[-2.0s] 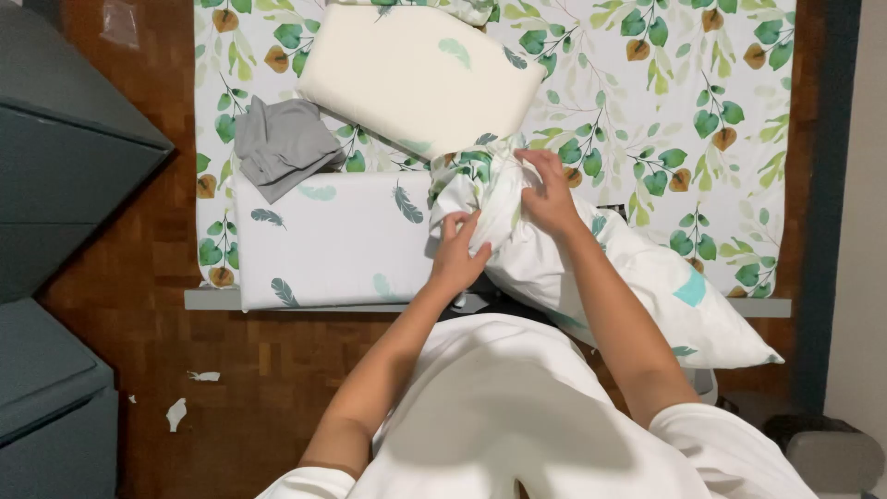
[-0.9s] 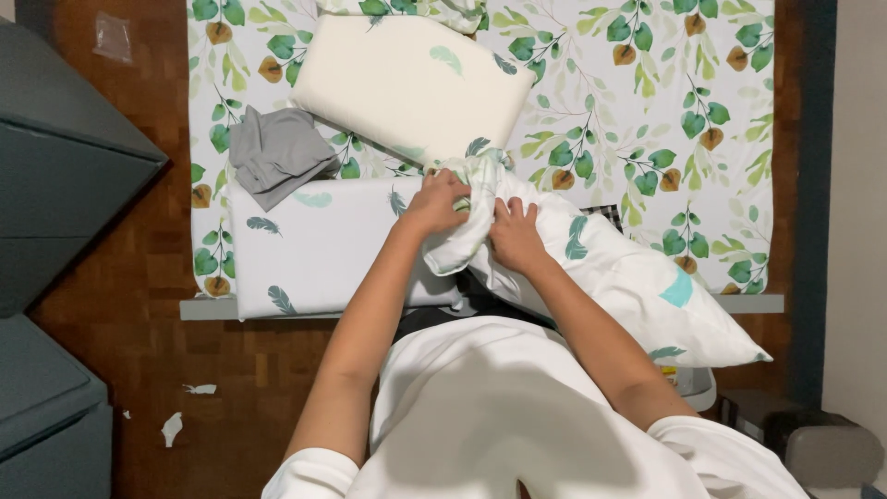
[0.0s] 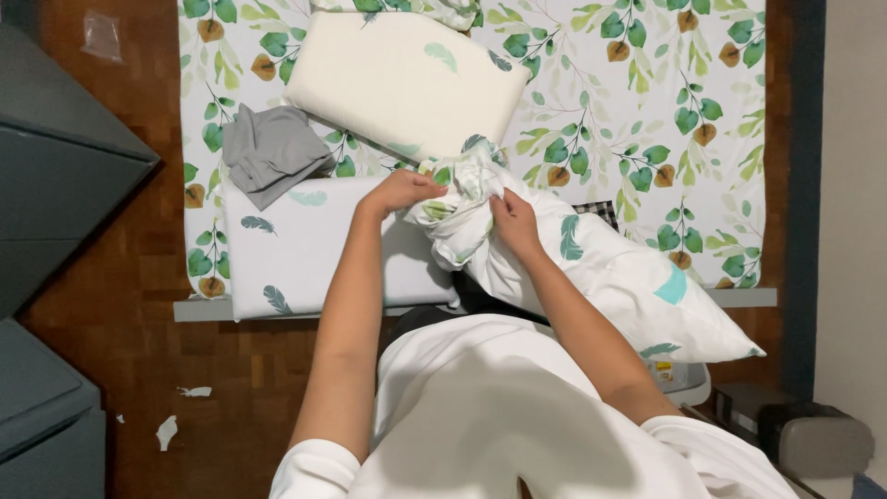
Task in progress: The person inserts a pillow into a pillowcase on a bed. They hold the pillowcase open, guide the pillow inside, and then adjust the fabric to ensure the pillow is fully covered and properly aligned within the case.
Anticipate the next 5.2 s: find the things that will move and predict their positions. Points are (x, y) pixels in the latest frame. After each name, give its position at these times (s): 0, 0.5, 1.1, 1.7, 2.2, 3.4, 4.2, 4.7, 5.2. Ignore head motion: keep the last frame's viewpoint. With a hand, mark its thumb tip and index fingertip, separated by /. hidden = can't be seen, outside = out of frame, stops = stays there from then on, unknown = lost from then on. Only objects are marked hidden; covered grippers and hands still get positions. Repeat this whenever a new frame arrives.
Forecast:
soft white pillow with teal feather print: (614, 280) (619, 277) (612, 275) (628, 283) (632, 277) (497, 224) (501, 205) (510, 224) (513, 222)
leaf-print pillowcase: (462, 205) (477, 198) (475, 199) (494, 194) (488, 181) (485, 67) (503, 57) (524, 73) (505, 87)
left hand: (444, 193)/(439, 195) (434, 184)/(436, 182) (444, 201)/(438, 201) (461, 147)/(463, 141) (474, 146)/(475, 152) outside (521, 24)/(518, 1) outside (584, 110)/(615, 13)
right hand: (493, 201)/(487, 200) (510, 181)/(507, 189) (506, 206)/(508, 188) (534, 205)/(532, 158) (507, 190)/(498, 171) (546, 122)/(570, 105) (584, 113)/(588, 97) (601, 117)/(613, 126) (586, 126)/(592, 132)

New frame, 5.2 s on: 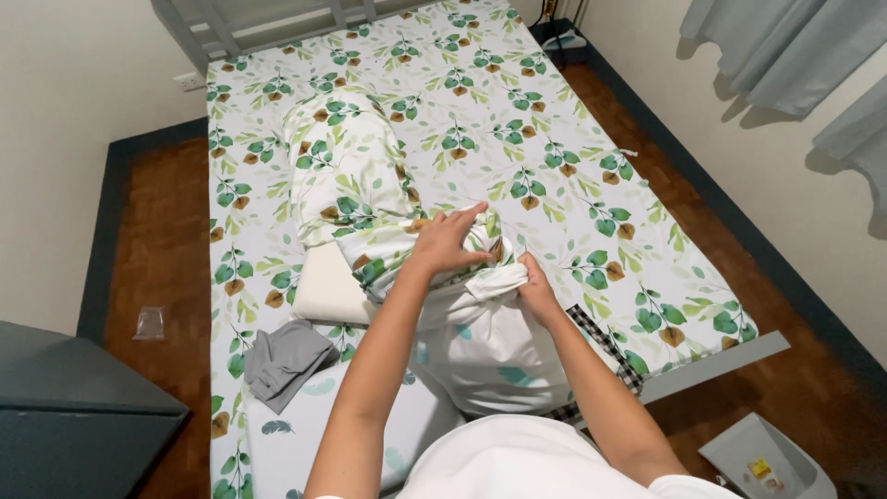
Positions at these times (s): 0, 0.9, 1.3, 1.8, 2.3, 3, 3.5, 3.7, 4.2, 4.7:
soft white pillow with teal feather print: (485, 352) (486, 365) (488, 373) (486, 361) (497, 365) stops
leaf-print pillowcase: (441, 263) (428, 268) (428, 279) (450, 251) (438, 260) (444, 275) (442, 276) (441, 276) (435, 278) (454, 270)
left hand: (492, 258)/(485, 205) (491, 246)/(471, 235) (478, 246)/(460, 239) (433, 227)/(426, 215) (491, 260)/(488, 256) (465, 255)/(466, 252) (461, 245)/(467, 246) (465, 252)/(469, 258) (470, 241)/(475, 240) (437, 226)/(435, 219)
right hand: (508, 269)/(513, 271) (465, 290)/(486, 254) (487, 318)/(498, 282) (512, 282)/(520, 265) (508, 291)/(526, 251) (514, 309)/(507, 260) (507, 263)/(505, 257) (512, 268)/(511, 263) (477, 269)/(501, 240) (512, 251)/(513, 239)

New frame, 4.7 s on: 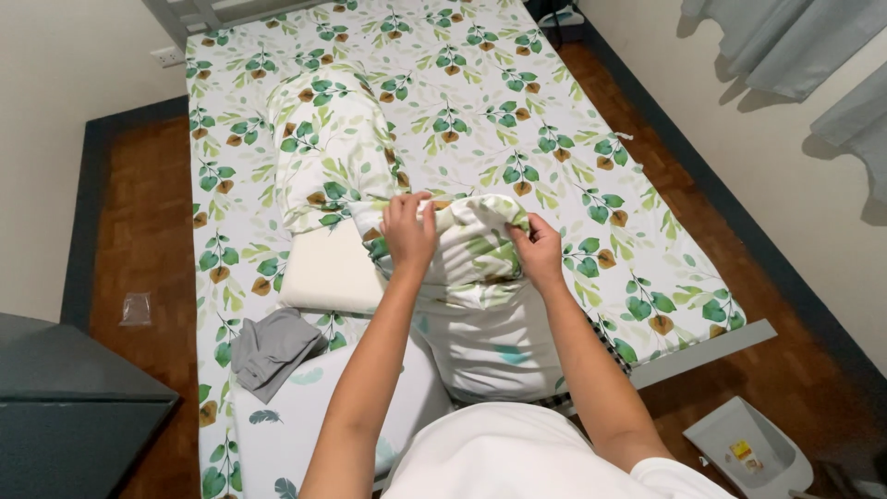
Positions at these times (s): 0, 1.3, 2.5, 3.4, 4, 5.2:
soft white pillow with teal feather print: (489, 347) (494, 343) (504, 344) (570, 321) (689, 326) (675, 315)
leaf-print pillowcase: (450, 249) (434, 241) (452, 237) (616, 230) (788, 242) (747, 231)
left hand: (433, 204)/(431, 197) (469, 223)/(470, 219) (504, 242)/(505, 214) (712, 282)/(740, 240) (827, 254)/(847, 232) (768, 280)/(769, 278)
right hand: (510, 230)/(510, 218) (494, 244)/(500, 249) (528, 263)/(530, 227) (721, 301)/(723, 292) (827, 297)/(833, 293) (822, 268)/(823, 257)

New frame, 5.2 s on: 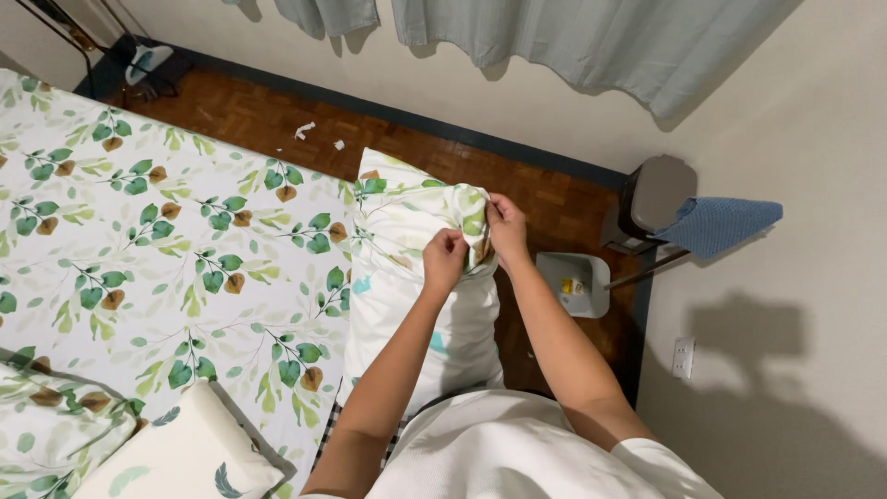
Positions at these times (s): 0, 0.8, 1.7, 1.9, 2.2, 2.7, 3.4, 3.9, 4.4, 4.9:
soft white pillow with teal feather print: (430, 327) (433, 324) (447, 329) (451, 326) (453, 323) (453, 331) (447, 335) (448, 334) (450, 335) (486, 317)
leaf-print pillowcase: (420, 215) (423, 209) (437, 212) (446, 209) (448, 207) (452, 212) (453, 223) (440, 228) (442, 219) (458, 178)
left hand: (465, 239)/(465, 236) (464, 225)/(461, 216) (490, 232)/(494, 227) (495, 215)/(496, 227) (483, 235)/(486, 245) (506, 281)/(501, 246) (480, 303)/(479, 302) (466, 295)/(456, 290) (476, 281)/(472, 287) (480, 242)/(474, 240)
right hand: (486, 203)/(479, 195) (467, 222)/(475, 206) (495, 252)/(494, 238) (507, 252)/(498, 240) (511, 247)/(508, 238) (511, 239)/(508, 235) (499, 255)/(512, 263) (478, 290)/(495, 291) (499, 302)/(495, 263) (504, 231)/(511, 232)

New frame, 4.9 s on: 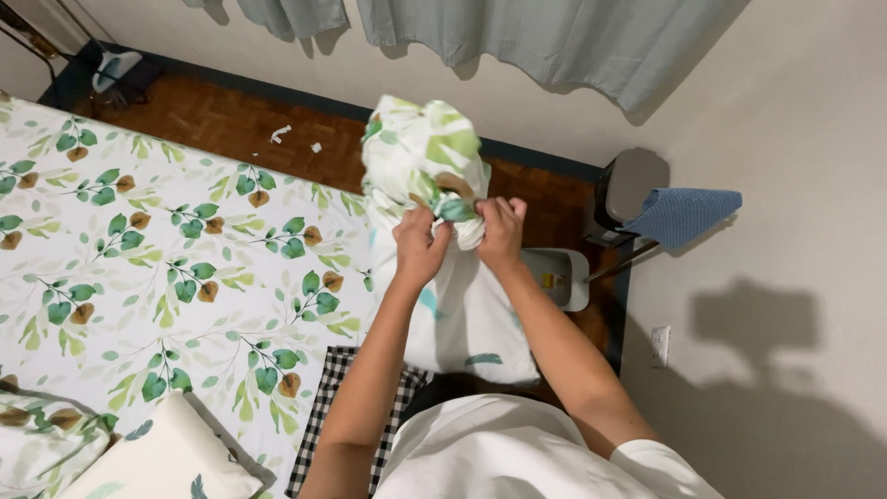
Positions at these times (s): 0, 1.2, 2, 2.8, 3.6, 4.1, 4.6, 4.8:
soft white pillow with teal feather print: (455, 298) (469, 309) (459, 307) (468, 331) (459, 347) (453, 356) (444, 363) (441, 355)
leaf-print pillowcase: (423, 164) (377, 236) (410, 198) (461, 184) (436, 197) (425, 211) (409, 234) (409, 241)
left hand: (448, 226)/(442, 225) (396, 270)/(386, 277) (375, 214)/(361, 200) (459, 231)/(457, 230) (418, 248)/(399, 206) (441, 290)/(447, 278) (434, 303)/(436, 285) (406, 293)/(393, 275)
right hand: (469, 213)/(474, 214) (428, 290)/(437, 241) (430, 266)/(434, 265) (445, 349)/(442, 341) (468, 253)/(480, 255) (465, 304)/(460, 290) (481, 288)/(476, 282) (471, 288)/(471, 284)

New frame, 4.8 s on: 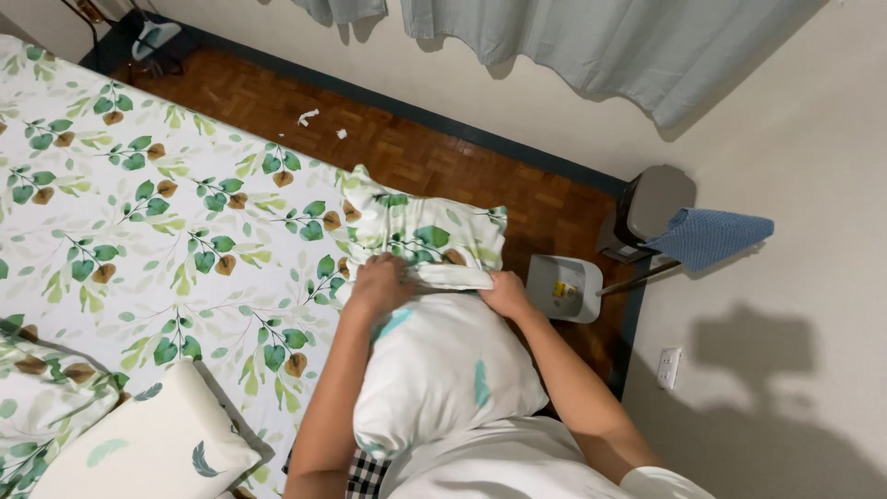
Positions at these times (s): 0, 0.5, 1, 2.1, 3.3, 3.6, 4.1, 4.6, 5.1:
soft white pillow with teal feather print: (446, 353) (439, 357) (436, 367) (460, 380) (404, 412) (401, 407) (402, 397) (391, 416) (372, 471)
leaf-print pillowcase: (423, 236) (420, 235) (412, 240) (437, 246) (320, 315) (306, 302) (295, 331) (270, 378) (245, 434)
left hand: (417, 288)/(405, 269) (443, 293)/(449, 284) (429, 307)/(440, 298) (444, 338)/(418, 291) (377, 370)/(348, 345) (352, 353)/(346, 335) (342, 388)/(349, 380) (310, 456)/(304, 445) (308, 478)/(311, 456)
right hand: (481, 288)/(482, 284) (460, 305)/(456, 285) (481, 281)/(488, 278) (432, 326)/(430, 312) (365, 343)/(377, 338) (347, 351)/(361, 345) (354, 350)/(338, 347) (336, 366)/(326, 364) (317, 476)/(306, 457)

